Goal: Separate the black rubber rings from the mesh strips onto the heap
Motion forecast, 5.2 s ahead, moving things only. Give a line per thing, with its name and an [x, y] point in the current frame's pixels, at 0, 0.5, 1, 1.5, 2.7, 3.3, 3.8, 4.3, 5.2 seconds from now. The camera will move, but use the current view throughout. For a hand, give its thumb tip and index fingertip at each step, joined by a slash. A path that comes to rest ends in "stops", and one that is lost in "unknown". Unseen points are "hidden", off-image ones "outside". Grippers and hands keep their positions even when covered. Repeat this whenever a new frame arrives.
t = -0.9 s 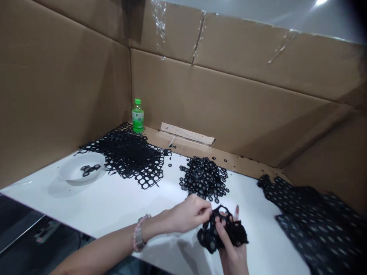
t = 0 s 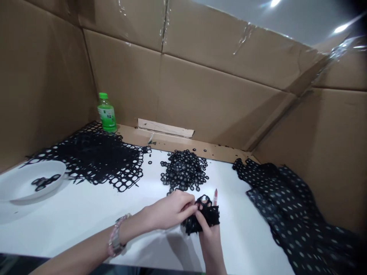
black rubber mesh strip with rings: [203, 215] [211, 213] [207, 212] [216, 218] [212, 231] [200, 239] [208, 236] [201, 226] [202, 229]
left hand: [197, 208]/[189, 216] [179, 160]/[175, 167] [200, 208]/[188, 209] [178, 181]/[172, 192] [178, 175]/[172, 181] [200, 214]/[196, 225] [186, 169]/[183, 176] [203, 210]/[193, 215] [189, 199]/[181, 208]
right hand: [199, 209]/[202, 195] [214, 210]/[213, 202] [206, 209]/[212, 195] [215, 217]/[221, 206] [220, 220]/[217, 212] [200, 235]/[205, 225] [213, 218]/[212, 217] [207, 210]/[207, 207] [210, 220]/[213, 212]

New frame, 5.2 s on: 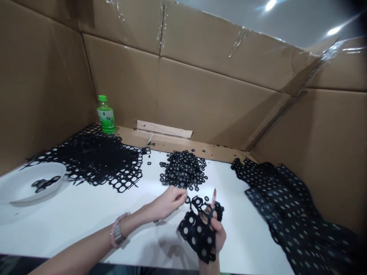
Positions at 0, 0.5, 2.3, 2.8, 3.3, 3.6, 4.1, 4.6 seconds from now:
black rubber mesh strip with rings: [200, 228] [211, 231] [210, 222] [200, 209] [187, 191] [176, 177] [190, 200] [192, 211]
black rubber mesh sheet with open holes: hidden hidden hidden [95, 157] [89, 127] [132, 196] [157, 237] [153, 245]
left hand: [187, 198]/[180, 207] [179, 167]/[175, 172] [160, 170]/[161, 170] [123, 158]/[124, 159] [105, 96]/[109, 107] [150, 135]/[143, 153] [174, 177]/[174, 187] [177, 195]/[185, 195]
right hand: [209, 219]/[211, 211] [224, 219]/[219, 221] [223, 210]/[215, 224] unknown

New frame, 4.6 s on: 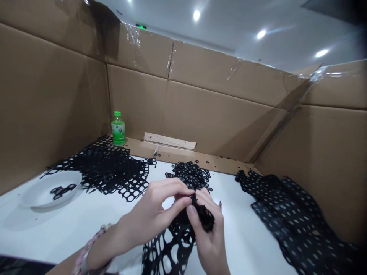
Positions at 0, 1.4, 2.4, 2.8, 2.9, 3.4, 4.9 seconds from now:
black rubber mesh strip with rings: [201, 215] [217, 224] [204, 240] [216, 246] [208, 237] [204, 225] [210, 232]
black rubber mesh sheet with open holes: [168, 244] [127, 159] [132, 177] stops
left hand: [188, 199]/[195, 199] [140, 141]/[141, 140] [193, 235]/[190, 245] [168, 177]/[166, 183] [175, 176]/[175, 178] [197, 218]/[190, 220] [187, 197]/[181, 209]
right hand: [188, 213]/[194, 197] [226, 206]/[220, 215] [202, 231]/[206, 226] [219, 230]/[223, 222] [214, 221]/[218, 215] [202, 217]/[209, 213] [219, 238]/[220, 227]

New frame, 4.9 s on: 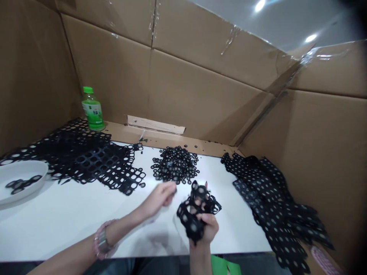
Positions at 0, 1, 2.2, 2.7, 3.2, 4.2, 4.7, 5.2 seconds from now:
black rubber mesh strip with rings: [196, 212] [194, 225] [197, 204] [184, 203] [189, 205] [190, 205] [191, 205] [194, 201]
left hand: [174, 181]/[168, 193] [193, 200]/[187, 208] [183, 197]/[179, 205] [171, 183]/[171, 177] [176, 197]/[175, 202] [186, 198]/[188, 196] [183, 196]/[185, 197] [185, 194]/[189, 189]
right hand: [204, 216]/[205, 206] [194, 205]/[198, 200] [199, 188]/[202, 189] [179, 203]/[183, 199] [178, 204]/[185, 196] [184, 198]/[192, 189] [186, 197]/[193, 192] [192, 195]/[202, 185]

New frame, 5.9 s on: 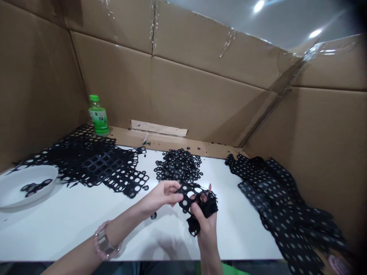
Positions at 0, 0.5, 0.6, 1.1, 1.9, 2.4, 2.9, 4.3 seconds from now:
black rubber mesh strip with rings: [198, 205] [201, 206] [200, 206] [204, 214] [193, 217] [195, 213] [197, 221] [196, 210]
left hand: [185, 196]/[183, 195] [191, 205]/[187, 203] [188, 197]/[185, 201] [179, 168]/[178, 169] [186, 197]/[181, 207] [185, 208]/[185, 212] [173, 174]/[171, 180] [184, 200]/[185, 197]
right hand: [195, 202]/[207, 187] [194, 201]/[209, 187] [194, 202]/[209, 188] [207, 204]/[206, 203] [193, 206]/[193, 199] [188, 208]/[188, 207] [199, 206]/[194, 220] [188, 202]/[200, 190]

